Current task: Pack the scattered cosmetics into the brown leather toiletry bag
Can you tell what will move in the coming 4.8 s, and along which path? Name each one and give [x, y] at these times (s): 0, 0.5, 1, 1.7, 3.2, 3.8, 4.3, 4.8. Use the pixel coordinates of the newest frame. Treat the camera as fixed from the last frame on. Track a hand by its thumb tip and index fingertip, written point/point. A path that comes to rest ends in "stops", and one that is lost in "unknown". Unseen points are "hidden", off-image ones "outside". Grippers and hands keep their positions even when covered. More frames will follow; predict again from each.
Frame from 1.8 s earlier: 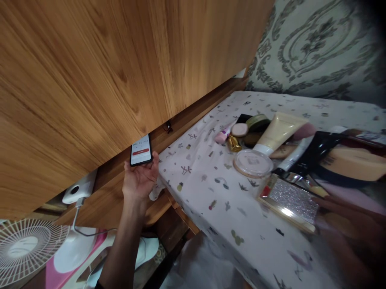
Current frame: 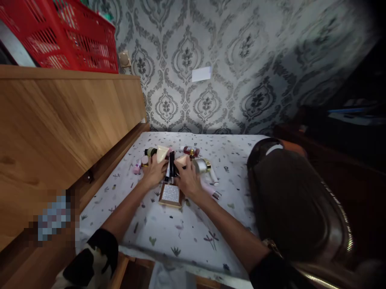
brown leather toiletry bag: [299, 205] [299, 205] [299, 205] [299, 205] [350, 235] [353, 224] [304, 200] [304, 198]
pale yellow tube: [162, 153] [165, 141] [159, 135] hidden [139, 146] stops
peach and navy jar: [182, 163] hidden hidden [174, 151] stops
left hand: [165, 170]/[168, 161] [164, 156]/[168, 151] [159, 148]/[163, 141] [148, 146]/[149, 142] [258, 153]/[254, 152] [258, 129]/[259, 126] unknown
right hand: [178, 176]/[175, 162] [177, 156]/[173, 151] [175, 147]/[174, 141] [180, 147]/[179, 139] outside/[364, 168] [383, 161]/[355, 148] [338, 157]/[320, 146] [360, 175]/[354, 155]

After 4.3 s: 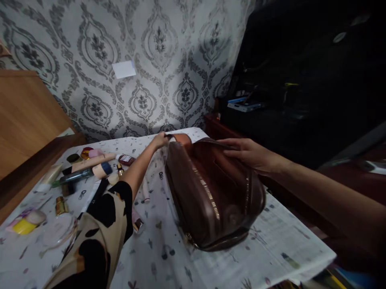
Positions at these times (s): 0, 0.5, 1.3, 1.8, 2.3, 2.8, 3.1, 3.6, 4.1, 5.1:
brown leather toiletry bag: [212, 191] [214, 186] [217, 181] [212, 168] stops
frosted jar with gold lid: [130, 178] [130, 178] [130, 178] [130, 178] [124, 174] [117, 170] stops
pink tube: [103, 202] [103, 202] [103, 202] [103, 202] [103, 202] [103, 202] [103, 202] [103, 202] [103, 202] [115, 186]
peach and navy jar: [102, 170] [102, 170] [102, 170] [102, 170] [102, 168] [118, 157] [121, 153] [115, 156] stops
long peach tube: [92, 162] [92, 162] [92, 162] [92, 162] [92, 162] [92, 162] [92, 162] [108, 154] stops
dark red bottle: [126, 161] [126, 161] [126, 161] [126, 161] [126, 161] [131, 154] [133, 150] [135, 149] [134, 150] [132, 151]
right hand: [222, 150]/[212, 141] [229, 170]/[229, 147] [248, 189]/[231, 183] unknown

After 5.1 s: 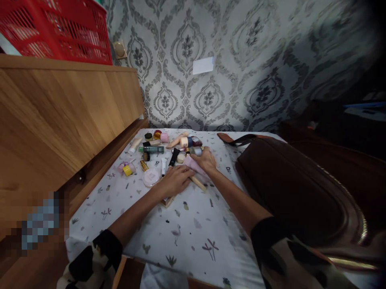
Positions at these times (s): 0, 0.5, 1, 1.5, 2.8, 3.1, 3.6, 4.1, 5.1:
pink tube: [194, 165] [195, 167] [194, 166] [195, 167] [204, 163] [203, 163] [207, 167] [210, 165] [203, 168]
teal bottle: [152, 149] [152, 149] [152, 149] [156, 148] [144, 148] stops
black tube: [174, 158] [174, 158] [174, 158] [174, 158] [167, 163] [165, 164] [163, 158] stops
left hand: [190, 180]/[194, 177] [164, 176]/[165, 173] [136, 177]/[139, 180] [153, 155]/[159, 147] [181, 149]/[181, 147] [180, 146]/[178, 146] [203, 155]/[203, 144] [193, 158]/[192, 150] [171, 161]/[174, 156]
right hand: [191, 154]/[201, 150] [194, 158]/[194, 148] [202, 170]/[204, 161] [205, 174]/[203, 166] [210, 173]/[210, 167] [209, 173]/[210, 166] [208, 173]/[209, 165] [210, 172]/[213, 169] [205, 174]/[204, 165]

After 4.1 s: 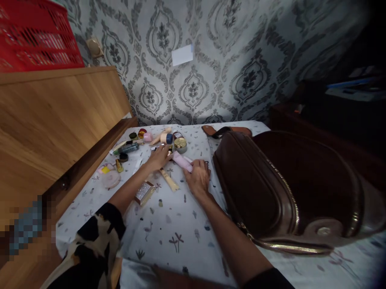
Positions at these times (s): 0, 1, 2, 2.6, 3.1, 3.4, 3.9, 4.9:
frosted jar with gold lid: [180, 144] [180, 144] [180, 144] [178, 145] [177, 146] [176, 146] [176, 146] [181, 155]
pink tube: [183, 162] [175, 165] [174, 164] [170, 165] [170, 165] [169, 162] [148, 161] [148, 161]
left hand: [172, 155]/[172, 147] [152, 160]/[156, 154] [153, 160]/[157, 160] [154, 160]/[156, 161] [163, 164]/[165, 163] [155, 160]/[158, 161] [154, 155]/[159, 149] [165, 166]/[167, 169]
right hand: [187, 168]/[191, 165] [182, 170]/[183, 161] [183, 168]/[185, 162] [175, 152]/[181, 144] [172, 153]/[181, 141] [171, 167]/[177, 156] [160, 148]/[160, 145] [181, 158]/[183, 151]

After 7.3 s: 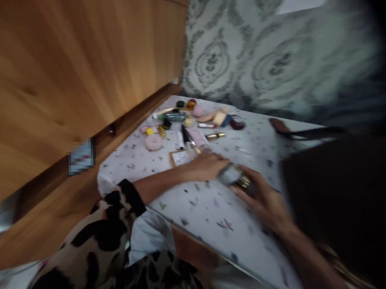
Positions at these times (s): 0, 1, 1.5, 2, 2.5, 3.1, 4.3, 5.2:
frosted jar with gold lid: hidden [247, 195] [244, 200] [259, 184] [252, 185] [241, 187] [250, 182] [250, 183]
left hand: [221, 168]/[225, 169] [244, 197]/[238, 183] [227, 201]/[240, 183] [246, 189]/[256, 168] [235, 189]/[244, 166] [240, 201]/[243, 174] [248, 196]/[244, 169] [248, 198]/[249, 167]

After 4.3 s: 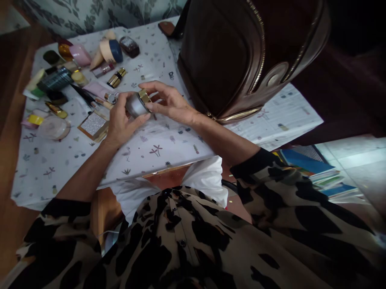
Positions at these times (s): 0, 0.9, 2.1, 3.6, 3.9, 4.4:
frosted jar with gold lid: [139, 104] [139, 105] [140, 109] [147, 82] [208, 36] [295, 0]
left hand: [150, 116]/[137, 95] [152, 118]/[137, 91] [149, 120]/[138, 94] [160, 96]/[143, 58] [216, 63]/outside [240, 90]/outside
right hand: [144, 105]/[137, 88] [143, 103]/[143, 92] [139, 101]/[142, 100] [154, 79]/[151, 67] [230, 24]/outside unknown

